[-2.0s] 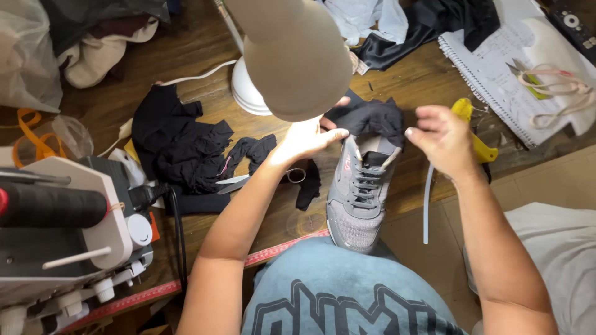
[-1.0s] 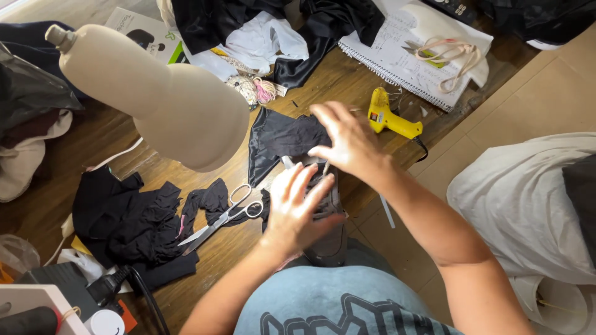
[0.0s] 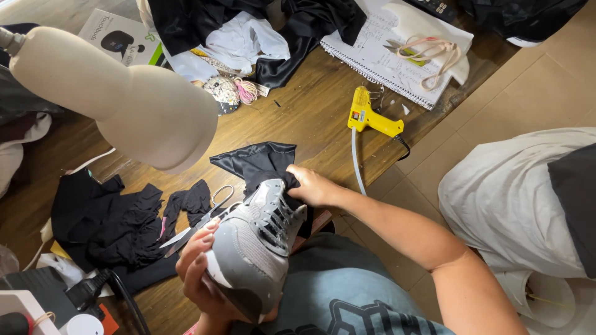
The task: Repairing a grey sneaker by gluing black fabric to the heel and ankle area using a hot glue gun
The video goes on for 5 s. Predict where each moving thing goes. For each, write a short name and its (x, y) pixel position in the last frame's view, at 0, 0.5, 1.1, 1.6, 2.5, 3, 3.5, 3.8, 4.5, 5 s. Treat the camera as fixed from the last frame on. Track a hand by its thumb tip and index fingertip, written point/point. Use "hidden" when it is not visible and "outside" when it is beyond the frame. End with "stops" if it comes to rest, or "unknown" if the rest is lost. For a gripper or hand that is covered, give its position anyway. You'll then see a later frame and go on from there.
grey sneaker: (256, 244) (244, 234) (234, 236) (238, 239) (215, 250) (189, 267) (212, 217) (186, 215) (184, 207) (193, 201)
small matte black fabric scrap: (284, 181) (297, 186) (322, 126) stops
yellow hot glue gun: (369, 114) (369, 114) (369, 114) (369, 114) (369, 114) (369, 114) (369, 114) (369, 114) (362, 109) (331, 170)
left hand: (276, 306)/(202, 259) (258, 278)/(180, 235) (241, 278)/(162, 228) (232, 294)/(176, 234) (209, 310)/(137, 262) (253, 234)/(254, 211) (267, 224)/(273, 214) (245, 231)/(252, 223) (249, 216)/(253, 210) (258, 210)/(257, 212)
right hand: (291, 193)/(289, 181) (290, 165)/(290, 162) (284, 195)/(289, 189) (293, 195)/(288, 195) (279, 198)/(274, 191) (267, 194)/(264, 191) (278, 195)/(274, 189) (249, 205)/(250, 193) (375, 130)/(374, 104) (343, 196)/(339, 191)

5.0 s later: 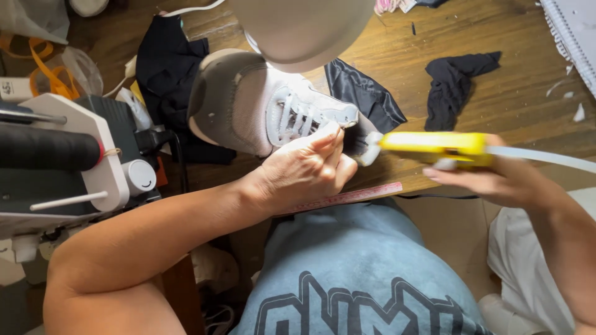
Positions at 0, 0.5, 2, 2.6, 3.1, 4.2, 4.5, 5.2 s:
grey sneaker: (277, 112) (281, 119) (274, 107) (280, 114) (279, 115) (291, 124) (284, 127) (286, 128)
small matte black fabric scrap: (453, 86) (453, 86) (453, 86) (453, 86) (453, 86) (452, 58) (410, 89) (410, 89)
yellow hot glue gun: (438, 147) (384, 141) hidden (530, 87) stops
left hand: (342, 157)/(338, 157) (339, 164)/(335, 161) (333, 157)/(330, 162) (348, 166)/(355, 155) (346, 165)/(346, 159) (348, 167)/(341, 173) (345, 168)/(335, 174) (344, 175)/(345, 166)
right hand: (431, 182)/(429, 173) (385, 167)/(391, 161) unknown

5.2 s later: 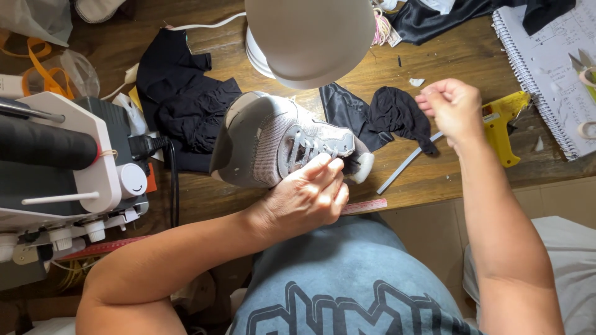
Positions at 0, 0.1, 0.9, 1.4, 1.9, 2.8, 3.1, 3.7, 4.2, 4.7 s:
grey sneaker: (289, 142) (290, 141) (290, 143) (295, 142) (270, 142) (243, 129) (261, 147) (259, 145) (263, 143) (256, 138)
small matte black fabric scrap: (400, 115) (400, 115) (412, 109) (443, 98) (417, 109) stops
yellow hot glue gun: (500, 121) (500, 121) (500, 121) (500, 121) (500, 121) (500, 121) (500, 121) (487, 125) (472, 136) (350, 162)
left hand: (341, 189)/(341, 180) (342, 189)/(342, 181) (343, 188)/(339, 186) (344, 186)/(340, 189) (328, 183)/(324, 182) (296, 164)/(304, 158) (312, 188)/(309, 183) (304, 182)/(301, 192) (308, 174)/(305, 189) (313, 178)/(308, 173)
right hand: (422, 94)/(423, 91) (405, 101)/(412, 93) (430, 81)/(425, 78) (485, 72)/(471, 74) (355, 110)/(356, 84) (326, 163)/(322, 164) (323, 170)/(317, 157) (483, 156)/(509, 121) (452, 169)/(461, 156) (351, 184)/(358, 181)

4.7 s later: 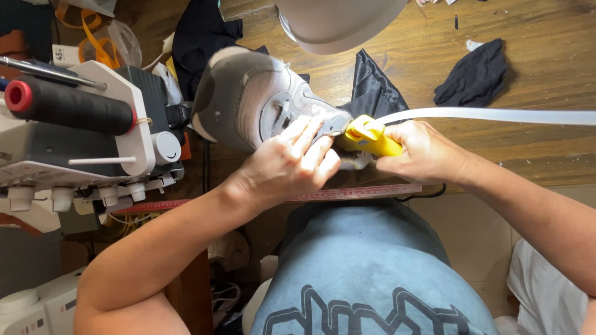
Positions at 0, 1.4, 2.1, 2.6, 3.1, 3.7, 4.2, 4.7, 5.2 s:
grey sneaker: (275, 107) (275, 115) (269, 113) (264, 109) (239, 95) (257, 77) (260, 87) (252, 97) (267, 106)
yellow hot glue gun: (371, 137) (348, 126) (347, 138) (350, 131) (354, 144) (362, 137) (354, 136) (350, 142) (345, 140)
left hand: (333, 154)/(329, 148) (321, 148)/(323, 147) (326, 152)/(324, 153) (324, 148)/(321, 150) (363, 124)/(342, 133) (366, 127)/(364, 118) (338, 120)/(358, 119) (335, 123)/(351, 116) (318, 157)/(322, 156)
right hand: (378, 162)/(387, 159) (375, 172)/(380, 165) (369, 171)/(375, 165) (372, 166)/(376, 157) (370, 159)/(372, 151) (373, 161)/(378, 148) (369, 162)/(384, 149) (368, 162)/(371, 147) (375, 171)/(383, 161)

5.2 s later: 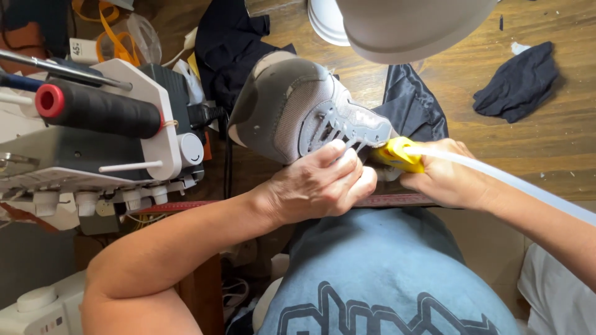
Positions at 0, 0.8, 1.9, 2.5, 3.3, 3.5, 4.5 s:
grey sneaker: (309, 114) (318, 93) (336, 98) (328, 116) (318, 114) (321, 109) (315, 105)
small matte black fabric scrap: (517, 83) (517, 83) (517, 83) (517, 83) (517, 83) (517, 83) (484, 136)
yellow hot glue gun: (400, 154) (409, 154) (420, 143) (397, 155) outside outside outside
left hand: (365, 170)/(366, 167) (375, 138)/(375, 133) (372, 128)/(365, 152) (371, 147)/(365, 168) (343, 132)/(344, 157) (349, 125)/(344, 150) (332, 160)/(323, 104)
right hand: (409, 179)/(418, 169) (417, 175)/(418, 165) (430, 167)/(437, 157) (423, 166)/(423, 157) outside (595, 121)/outside (524, 160)/(501, 159)

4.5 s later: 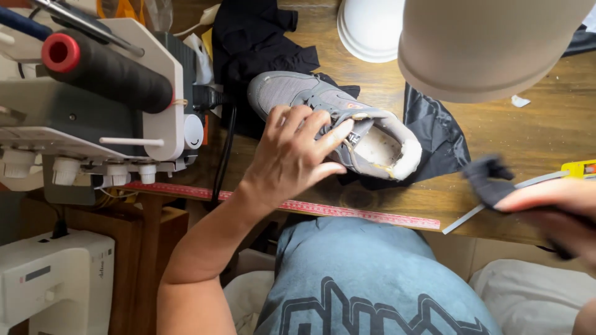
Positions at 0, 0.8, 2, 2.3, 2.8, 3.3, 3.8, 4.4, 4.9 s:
grey sneaker: (340, 121) (314, 123) (311, 108) (309, 110) (314, 100) (317, 97) (318, 98) (314, 110) (306, 121)
small matte black fabric scrap: (494, 184) (438, 164) (401, 151) (395, 150) (405, 147) (415, 146) (407, 149) (407, 155) (401, 141)
left hand: (339, 175)/(347, 121) (376, 180)/(371, 161) (386, 137)/(382, 138) (382, 152)/(387, 156) (389, 161)/(384, 166) (392, 150)/(389, 156) (388, 144)/(384, 141) (397, 155)/(393, 157) (376, 134)/(374, 106)
right hand: (523, 212)/(502, 207) (465, 125)/(488, 114) (433, 116)/(438, 98) (430, 151)/(430, 131) (435, 147)/(448, 137) (456, 154)/(470, 149) (434, 159)/(457, 149) (433, 172)/(447, 165) (416, 178)/(397, 158)

